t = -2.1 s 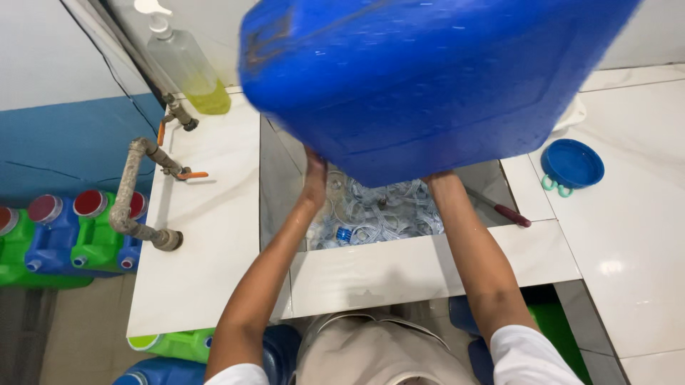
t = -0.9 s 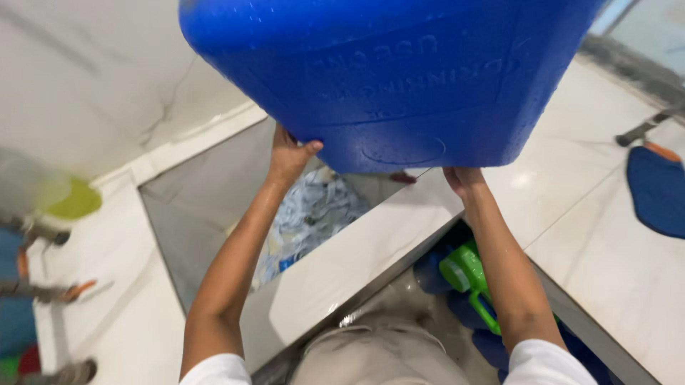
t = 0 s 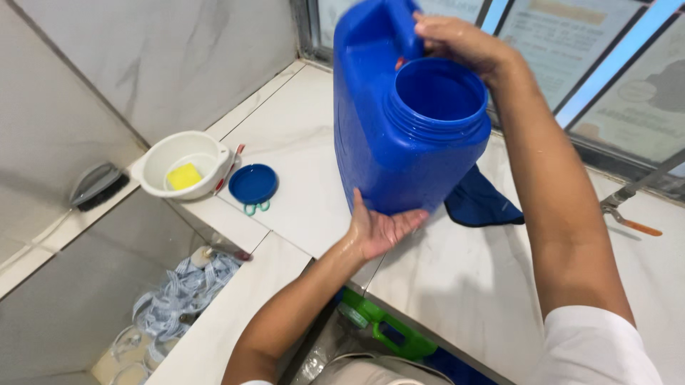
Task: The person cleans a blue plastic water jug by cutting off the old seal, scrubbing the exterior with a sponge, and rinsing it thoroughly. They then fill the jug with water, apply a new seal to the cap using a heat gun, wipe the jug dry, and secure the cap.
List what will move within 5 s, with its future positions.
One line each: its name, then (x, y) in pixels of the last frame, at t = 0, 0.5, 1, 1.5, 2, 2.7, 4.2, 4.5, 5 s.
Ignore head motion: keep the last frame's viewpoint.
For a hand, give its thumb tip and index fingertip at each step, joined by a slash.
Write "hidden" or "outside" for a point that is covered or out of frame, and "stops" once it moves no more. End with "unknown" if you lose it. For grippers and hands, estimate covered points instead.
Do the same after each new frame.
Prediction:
large blue plastic water jug: (401, 118) (406, 124) (417, 128) stops
round blue jug cap: (253, 183) (253, 183) (257, 178) (219, 193) (543, 281) outside outside outside outside
large white printed shrink seal: hidden hidden hidden hidden hidden hidden outside outside (681, 250)
left hand: (353, 188)/(410, 205) (372, 198)/(408, 239) (267, 192)/(264, 187) (205, 187)/(213, 186) (485, 257)/(485, 261) (636, 282)/(637, 276) outside outside (664, 227)/(670, 233)
right hand: (408, 26)/(394, 29) (459, 119)/(437, 124) (451, 122)/(436, 124) (486, 211)/(483, 202) (628, 290)/(617, 281) outside outside outside outside

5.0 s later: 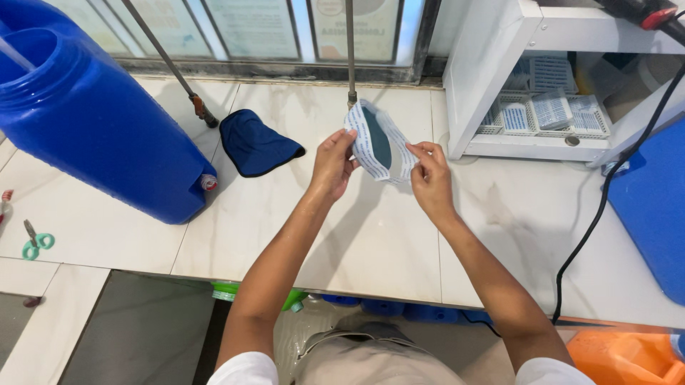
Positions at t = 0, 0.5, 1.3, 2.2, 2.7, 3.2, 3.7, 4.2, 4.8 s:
round blue jug cap: (375, 139) (392, 148) (412, 135) (395, 108) (363, 107) (327, 110) (319, 109) (327, 99) (323, 105)
large white printed shrink seal: (379, 144) (382, 146) (405, 135) (401, 107) (370, 105) (330, 108) (322, 105) (325, 110) (296, 117)
red and black heat gun: (648, 13) (648, 13) (648, 13) outside (575, 84) (450, 186) (439, 187) (447, 193) (463, 172)
left hand: (354, 132)/(363, 134) (372, 142)/(383, 144) (396, 134)/(405, 135) (385, 106)/(389, 111) (351, 98)/(354, 101) (314, 97)/(317, 100) (306, 94)/(311, 96) (292, 93)/(299, 90) (283, 104)/(291, 97)
right hand: (416, 168)/(406, 147) (409, 154)/(405, 129) (420, 144)/(413, 122) (572, 5)/outside (541, 143)/(530, 120) (427, 213)/(429, 204) (420, 217)/(420, 209) (430, 222)/(427, 212) (448, 203)/(436, 199)

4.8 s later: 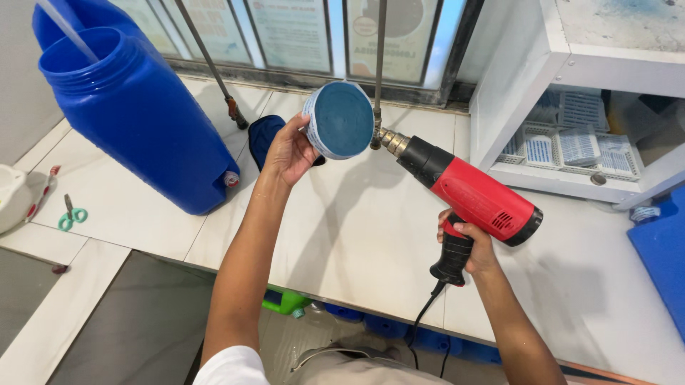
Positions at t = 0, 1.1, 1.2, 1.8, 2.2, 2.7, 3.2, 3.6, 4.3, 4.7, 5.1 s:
round blue jug cap: (341, 120) (315, 126) (308, 129) (297, 131) (299, 121) (282, 149) (257, 200) (264, 202) stops
large white printed shrink seal: (315, 128) (304, 130) (307, 129) (298, 116) (313, 118) (290, 122) (259, 185) (270, 222) stops
red and black heat gun: (473, 198) (427, 190) (425, 191) (409, 219) (429, 219) (401, 192) (413, 175) outside outside outside (456, 124)
small white printed shrink seal: hidden hidden hidden hidden hidden hidden hidden hidden (617, 146) (523, 150) (260, 115)
left hand: (306, 115)/(315, 110) (286, 122)/(305, 120) (284, 123)/(300, 122) (278, 124)/(298, 115) (327, 145)/(322, 135) (299, 181)/(312, 172) (284, 211)/(284, 202) (527, 188)/(532, 182) (624, 153)/(627, 149) (517, 147)/(517, 140) (259, 128)/(249, 128)
right hand: (457, 227)/(445, 222) (422, 226)/(416, 211) (419, 225)/(414, 213) (402, 249)/(415, 242) (418, 249)/(418, 240) (403, 226)/(400, 216) (411, 211)/(406, 195) (657, 312)/(661, 278) outside (643, 282)/(631, 248) (450, 165)/(426, 146)

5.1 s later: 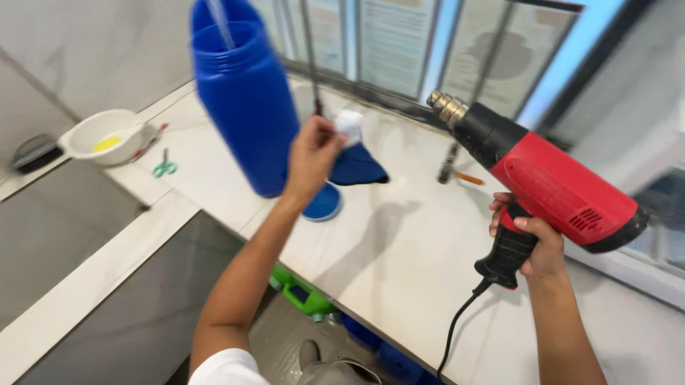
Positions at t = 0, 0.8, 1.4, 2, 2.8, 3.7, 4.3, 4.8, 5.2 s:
red and black heat gun: (546, 184) outside outside outside outside (404, 23) outside hidden hidden
small white printed shrink seal: (348, 126) outside (253, 1) (259, 7) (257, 9) hidden hidden hidden hidden
dark blue cloth: (356, 166) (356, 166) (356, 166) (356, 166) (356, 166) (356, 166) (356, 166) (361, 154) (410, 238)
left hand: (343, 137)/(335, 135) outside outside (260, 11)/outside (251, 1)/outside (195, 66)/(188, 42) (414, 170)/(407, 167) (394, 170)/(381, 154) (410, 281)/(423, 260)
right hand: (524, 223)/(501, 196) (354, 15)/(348, 22) (344, 6)/(342, 14) (338, 2)/(337, 10) (333, 5)/(335, 10) (403, 70)/(402, 54) outside (598, 162)/(616, 136) (416, 242)/(434, 225)

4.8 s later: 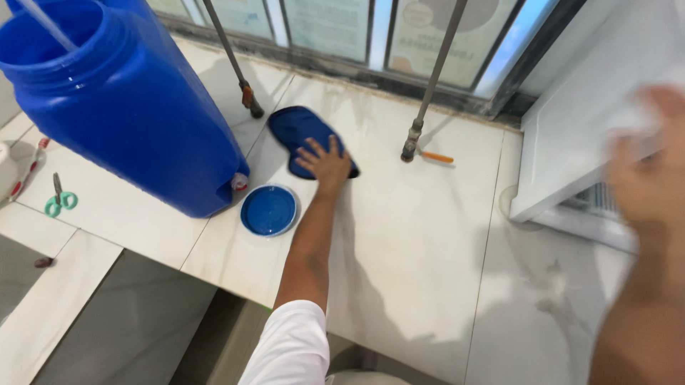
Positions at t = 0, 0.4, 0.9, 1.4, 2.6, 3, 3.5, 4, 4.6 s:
dark blue cloth: (307, 139) (379, 230) (191, 245) (55, 254) outside outside outside outside (101, 262)
left hand: (350, 146)/(331, 128) (388, 270)/(398, 245) (211, 242)/(221, 231) (111, 249)/(113, 230) outside outside outside outside/(7, 218) (104, 220)/(107, 217)
right hand: (602, 135)/(625, 99) (386, 223)/(402, 199) (216, 253)/(245, 235) (101, 218)/(113, 211) outside outside outside (115, 178)/(133, 167) (211, 205)/(221, 207)

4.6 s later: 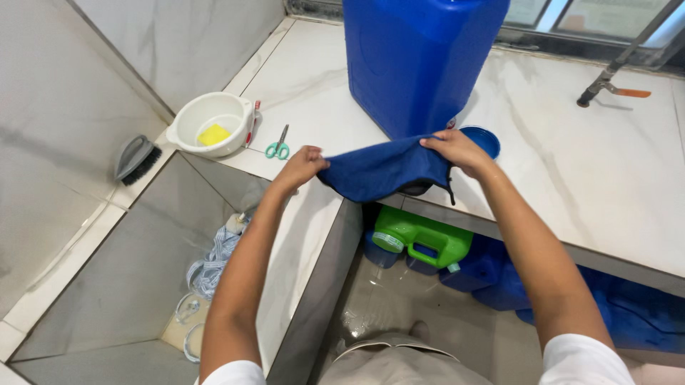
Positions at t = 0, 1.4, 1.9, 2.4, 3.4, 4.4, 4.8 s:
dark blue cloth: (385, 171) (469, 37) outside outside (429, 111) (369, 5) outside
left hand: (328, 161)/(324, 161) (403, 104)/(368, 76) (401, 112)/(359, 86) (386, 131)/(355, 110) (396, 119)/(374, 85) (371, 21)/outside outside
right hand: (424, 143)/(423, 149) (483, 42)/(477, 37) (422, 22)/(408, 13) outside (400, 119)/(444, 92) (454, 91)/(485, 60) (457, 95)/(490, 63)

